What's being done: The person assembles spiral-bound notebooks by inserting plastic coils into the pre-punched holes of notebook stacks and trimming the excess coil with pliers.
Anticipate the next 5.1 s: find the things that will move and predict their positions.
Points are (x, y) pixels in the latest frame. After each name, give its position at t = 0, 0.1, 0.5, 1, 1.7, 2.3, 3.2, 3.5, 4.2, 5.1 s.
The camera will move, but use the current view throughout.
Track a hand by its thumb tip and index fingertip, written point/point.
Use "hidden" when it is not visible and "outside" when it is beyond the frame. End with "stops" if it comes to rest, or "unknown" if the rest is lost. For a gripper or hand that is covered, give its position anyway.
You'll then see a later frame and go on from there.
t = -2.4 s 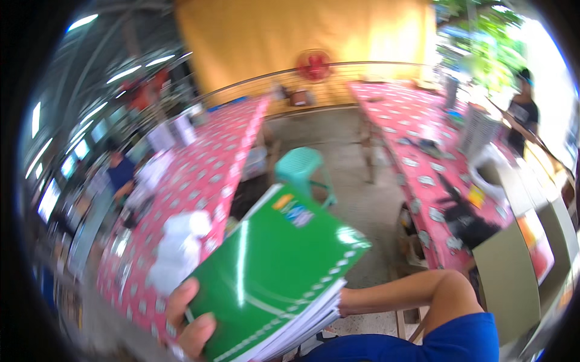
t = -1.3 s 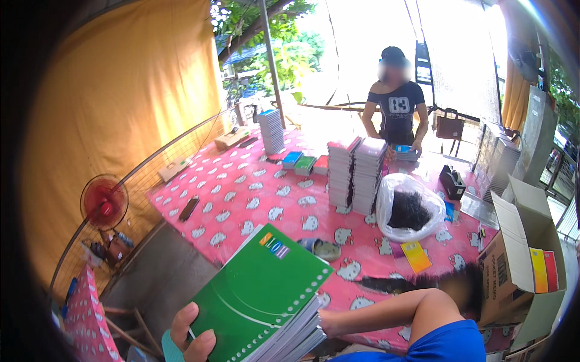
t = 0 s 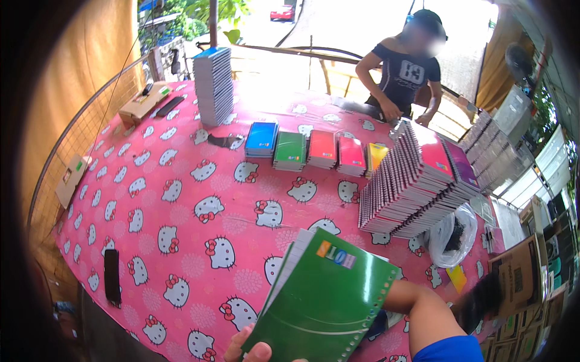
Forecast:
tall stack of green notebooks: (322, 303) (321, 302) (317, 313) (271, 305) (289, 360) (323, 340) (330, 305) (328, 291) (329, 282) (345, 309)
left hand: (292, 352)/(302, 355) (287, 349)/(302, 352) (302, 359)/outside (347, 339)/(349, 341) outside (320, 357)/(256, 316) (249, 304)/(275, 291) (249, 298)/(274, 293) (286, 299)/(286, 296) (296, 322)/(304, 310)
right hand: (299, 269)/(288, 283) (301, 269)/(292, 282) (294, 278)/(300, 282) (362, 235)/(341, 225) (437, 222)/(358, 210) (381, 243)/(354, 231) (330, 268)/(322, 261) (328, 268)/(320, 260) (332, 263)/(306, 263) (384, 266)/(366, 267)

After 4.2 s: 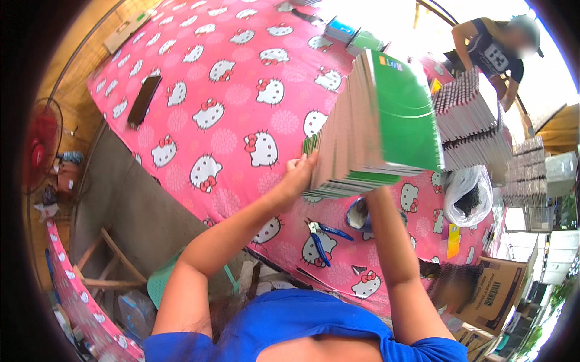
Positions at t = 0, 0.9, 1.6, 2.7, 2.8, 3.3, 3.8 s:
tall stack of green notebooks: (372, 131) (378, 162) (404, 202) (426, 257) stops
green notebook: hidden hidden hidden (416, 177) (416, 177) (426, 187) (454, 198)
left hand: (313, 153)/(309, 160) (311, 180)/(320, 178) (350, 227)/(349, 215) unknown
right hand: (372, 133)/(347, 128) (412, 166)/(394, 162) (406, 175)/(389, 174) (432, 268)/(435, 271) (437, 265)/(439, 267) (444, 264)/(442, 264) (440, 270)/(443, 267)

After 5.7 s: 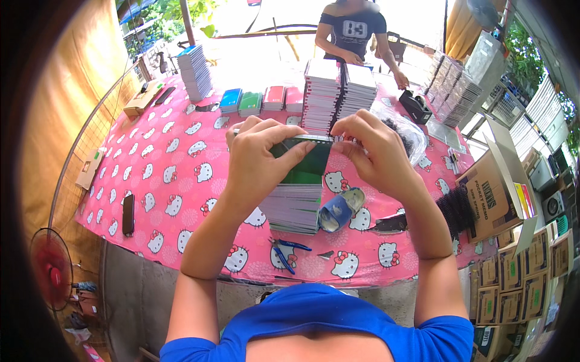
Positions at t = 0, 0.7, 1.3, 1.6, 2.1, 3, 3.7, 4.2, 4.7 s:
green notebook: (299, 158) (299, 156) (299, 156) (301, 160) (308, 147) (299, 148) (284, 132) (272, 120) (280, 145)
black spiral coil: (349, 140) (323, 137) (348, 145) (357, 157) (352, 139) (320, 134) hidden hidden (281, 125)
blue slipper: (341, 209) (341, 209) (339, 209) (360, 173) (341, 110) (319, 101) (350, 211) stops
left hand: (306, 146)/(299, 131) (304, 146)/(299, 132) (298, 145)/(291, 125) (304, 151)/(293, 136) (306, 145)/(296, 124) (267, 142)/(257, 119) unknown
right hand: (335, 147)/(338, 136) (321, 137)/(330, 136) (353, 214)/(349, 197) (366, 185)/(368, 169) (363, 124)/(351, 101) (331, 124)/(311, 101) (379, 109)/(428, 69) (324, 120)/(332, 109) (302, 115)/(297, 111)

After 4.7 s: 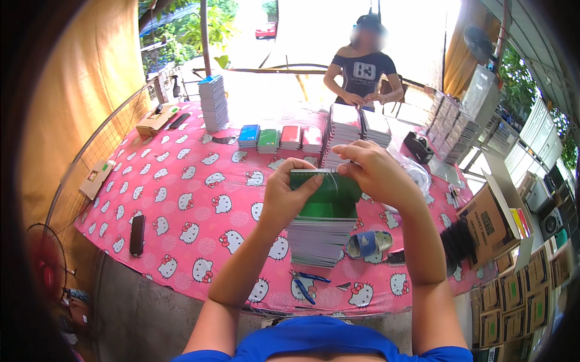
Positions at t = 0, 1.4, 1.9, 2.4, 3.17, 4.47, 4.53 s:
green notebook: (324, 188) (323, 188) (298, 190) (232, 331) (192, 355) (307, 350) (312, 348)
black spiral coil: (324, 171) (321, 163) (283, 174) (211, 333) (179, 358) hidden hidden
left hand: (319, 179)/(312, 167) (318, 176)/(307, 159) (285, 190)/(274, 175) (227, 339)/(210, 337) outside/(174, 360) unknown
right hand: (346, 164)/(340, 160) (333, 187)/(322, 163) (293, 169)/(287, 158) (213, 323)/(207, 315) (175, 346)/(174, 342) (311, 351)/(305, 346) (317, 349)/(312, 342)

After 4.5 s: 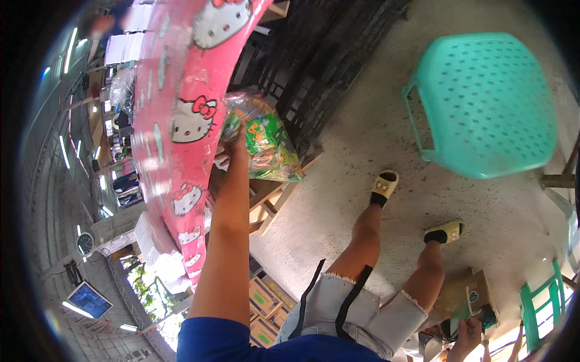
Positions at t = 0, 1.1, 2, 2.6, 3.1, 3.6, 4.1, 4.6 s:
green notebook: (464, 310) hidden hidden hidden hidden (434, 305) outside hidden
clear plastic bag of snack packets: (260, 138) (292, 90) (298, 86) (308, 81) (303, 66) (280, 107) hidden hidden
left hand: (245, 120)/(222, 133) (266, 59)/(237, 50) (253, 61)/(241, 70) (252, 79)/(254, 86) (240, 67)/(245, 67) (251, 108)/(263, 112) (481, 344)/(515, 327) unknown
right hand: (459, 324)/(468, 317) (442, 317)/(446, 318) (441, 319)/(445, 319) (439, 323)/(443, 323) (440, 320)/(445, 320) (429, 323)/(434, 324) outside unknown

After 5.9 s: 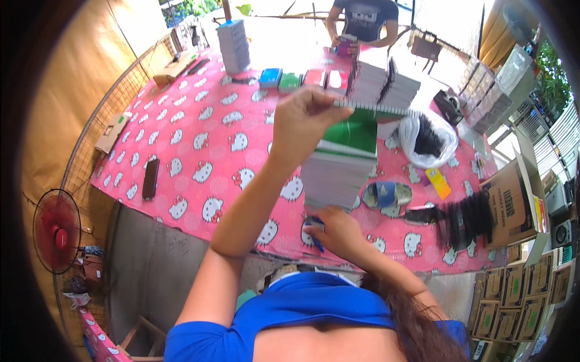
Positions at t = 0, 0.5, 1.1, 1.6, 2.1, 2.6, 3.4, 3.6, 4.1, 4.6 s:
green notebook: (362, 112) (333, 139) (292, 117) (241, 189) stops
black spiral coil: (367, 107) (356, 147) (304, 116) hidden hidden hidden hidden hidden hidden hidden
blue-handled pliers: (314, 231) (377, 213) (331, 212) (350, 238) stops
green notebook: (349, 134) (349, 134) (349, 134) (349, 134) (358, 131) (346, 102) (371, 124) (367, 122) (380, 127) (379, 129)
black spiral coil: hidden hidden hidden hidden hidden hidden hidden hidden (444, 201) (424, 142)
left hand: (339, 112)/(335, 99) (344, 169)/(339, 159) (256, 150)/(246, 148) (216, 151)/(206, 139) (290, 99)/(287, 85) (317, 124)/(320, 82) (363, 122)/(360, 110) (362, 123)/(361, 109) (366, 119)/(360, 105) (362, 120)/(354, 105)
right hand: (313, 231)/(321, 207) (367, 224)/(379, 198) (330, 224)/(325, 208) (412, 138)/(411, 153) (381, 126)/(389, 125) (365, 120)/(383, 99) (439, 212)/(450, 209) (438, 220)/(444, 219) (442, 188)/(444, 187) (421, 147)/(424, 138)

